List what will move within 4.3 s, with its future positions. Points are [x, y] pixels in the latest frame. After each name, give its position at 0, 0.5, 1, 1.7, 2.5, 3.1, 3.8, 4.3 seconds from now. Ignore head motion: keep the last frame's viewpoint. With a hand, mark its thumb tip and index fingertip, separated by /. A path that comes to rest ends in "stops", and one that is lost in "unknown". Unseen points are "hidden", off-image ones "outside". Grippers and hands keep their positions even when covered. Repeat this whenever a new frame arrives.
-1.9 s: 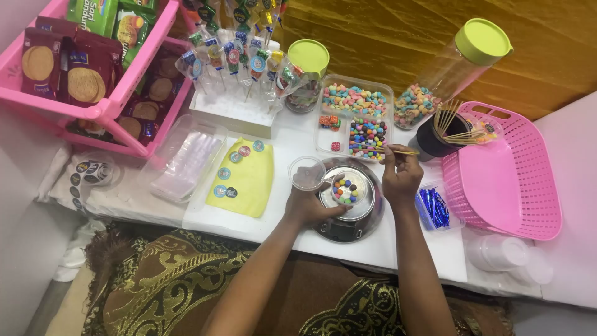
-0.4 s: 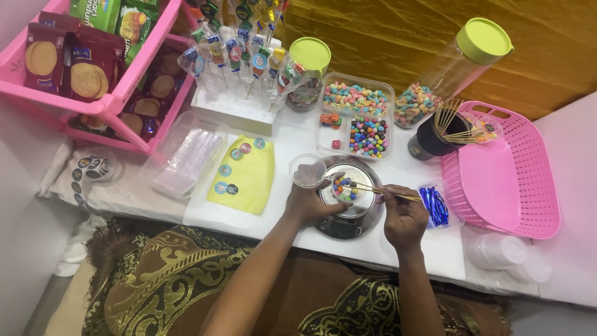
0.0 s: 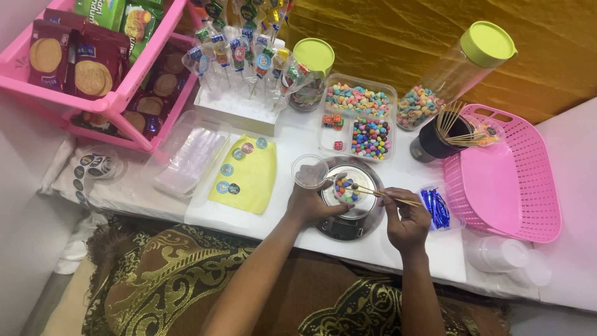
pair of wooden chopsticks: [386, 196] [387, 196] [386, 198] [399, 151] [399, 150] [399, 190] [393, 192] [402, 148]
right hand: [386, 194]/[388, 195] [388, 194]/[391, 198] [385, 196]/[387, 199] [399, 148]/[401, 148] [398, 145]/[398, 146] [406, 188]/[409, 189] [396, 191]/[397, 192] [401, 145]/[403, 145]

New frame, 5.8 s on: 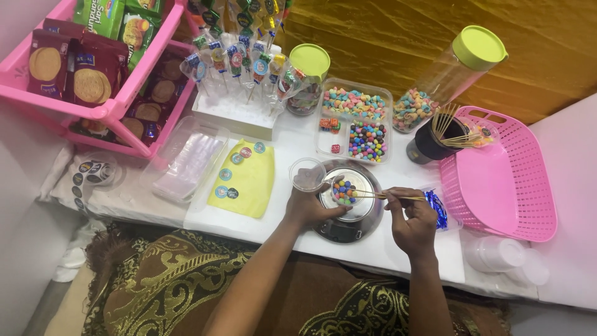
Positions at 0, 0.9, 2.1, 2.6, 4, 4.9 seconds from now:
pair of wooden chopsticks: [387, 196] [419, 160] [414, 153] [387, 194] [401, 145] [396, 191]
right hand: [391, 194]/[392, 196] [423, 157]/[425, 158] [419, 152]/[420, 151] [389, 192]/[391, 193] [402, 142]/[403, 143] [400, 188]/[403, 190]

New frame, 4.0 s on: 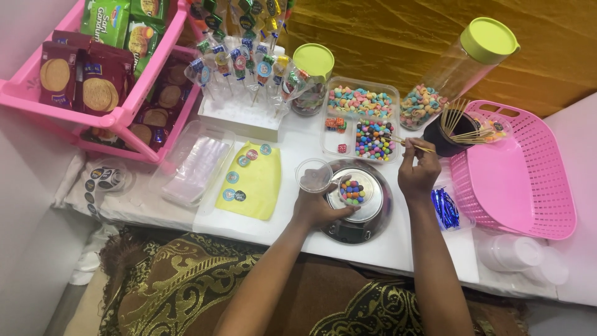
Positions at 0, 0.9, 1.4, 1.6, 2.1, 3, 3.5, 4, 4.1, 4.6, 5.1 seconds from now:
pair of wooden chopsticks: [409, 144] [404, 191] [390, 195] [415, 180] [401, 137] [410, 151] [402, 147] [417, 159] [411, 173] [388, 195] [388, 198]
right hand: [410, 140]/[410, 141] [409, 188]/[411, 189] [389, 193]/[390, 194] [422, 176]/[423, 176] [404, 134]/[406, 134] [410, 145]/[411, 145] [398, 144]/[399, 143] [422, 155]/[423, 155] [422, 170]/[423, 170] [388, 193]/[390, 196] [384, 195]/[386, 196]

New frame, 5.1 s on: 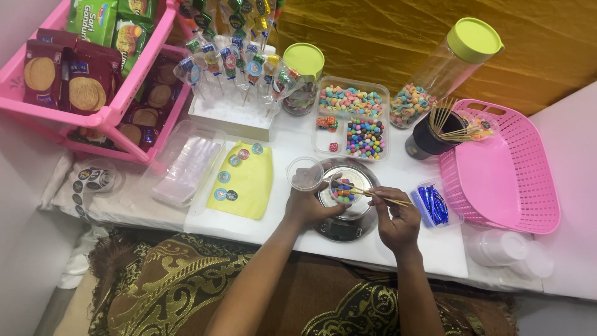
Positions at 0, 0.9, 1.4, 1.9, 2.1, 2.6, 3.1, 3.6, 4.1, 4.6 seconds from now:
pair of wooden chopsticks: [377, 196] [396, 146] [393, 144] [392, 145] [391, 144] [405, 158] [379, 197] [374, 200] [404, 174] [397, 142]
right hand: [374, 194]/[375, 195] [394, 142]/[395, 143] [394, 141]/[393, 142] [390, 141]/[390, 143] [388, 140]/[388, 143] [407, 153]/[409, 153] [381, 196]/[383, 199] [370, 199]/[373, 199] [409, 171]/[410, 171] [394, 138]/[396, 138]

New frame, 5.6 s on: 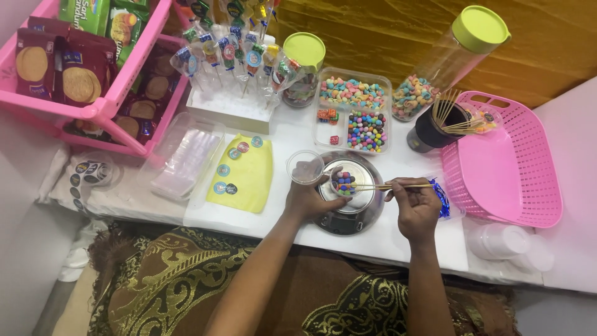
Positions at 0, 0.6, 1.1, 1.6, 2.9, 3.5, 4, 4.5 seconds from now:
pair of wooden chopsticks: [392, 187] [390, 188] [411, 136] [408, 134] [416, 143] [385, 188] [396, 186] [412, 139]
right hand: [396, 184]/[397, 184] [392, 186]/[393, 186] [417, 133]/[419, 135] [412, 130]/[414, 130] [423, 140]/[425, 140] [387, 186]/[390, 188] [400, 184]/[401, 186] [413, 136]/[415, 135]

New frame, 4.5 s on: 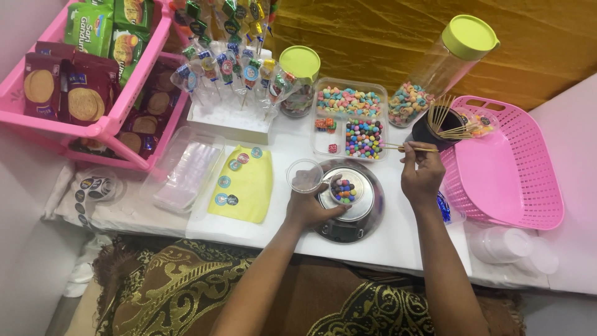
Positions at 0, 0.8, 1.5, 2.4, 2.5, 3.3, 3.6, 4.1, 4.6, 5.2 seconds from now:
pair of wooden chopsticks: [407, 147] [400, 147] [386, 192] [403, 151] [400, 150] [401, 150] [397, 150] [396, 150] [413, 161] [385, 197]
left hand: [344, 210]/[338, 180] [344, 210]/[338, 179] [344, 212]/[336, 185] [341, 212]/[331, 193] [341, 212]/[331, 193] [341, 212]/[330, 195] [344, 212]/[334, 191] [341, 212]/[329, 194] [341, 211]/[331, 190] [345, 211]/[337, 184]
right hand: [408, 144]/[409, 144] [401, 142]/[402, 143] [391, 189]/[392, 192] [404, 148]/[406, 148] [399, 147]/[400, 148] [400, 147]/[400, 148] [395, 147]/[395, 148] [396, 146]/[396, 148] [421, 158]/[424, 157] [385, 194]/[389, 197]

